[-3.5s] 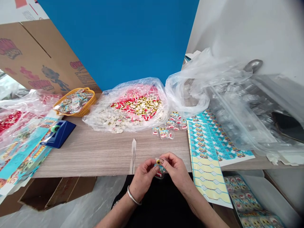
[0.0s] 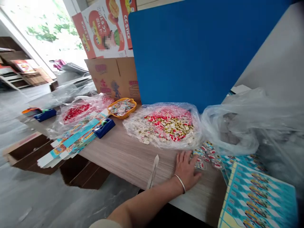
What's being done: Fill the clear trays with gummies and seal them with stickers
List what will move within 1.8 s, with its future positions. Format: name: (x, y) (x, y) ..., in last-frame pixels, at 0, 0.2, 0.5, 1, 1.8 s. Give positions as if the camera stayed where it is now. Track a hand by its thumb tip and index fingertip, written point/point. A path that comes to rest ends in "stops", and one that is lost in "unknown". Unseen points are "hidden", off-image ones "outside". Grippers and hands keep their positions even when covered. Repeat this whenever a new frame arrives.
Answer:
blue and yellow sticker sheet: hidden hidden outside outside (282, 222)
left hand: (202, 175)/(197, 156) (189, 179)/(191, 168) (196, 195)/(196, 185) outside/(231, 213) (196, 176)/(202, 168)

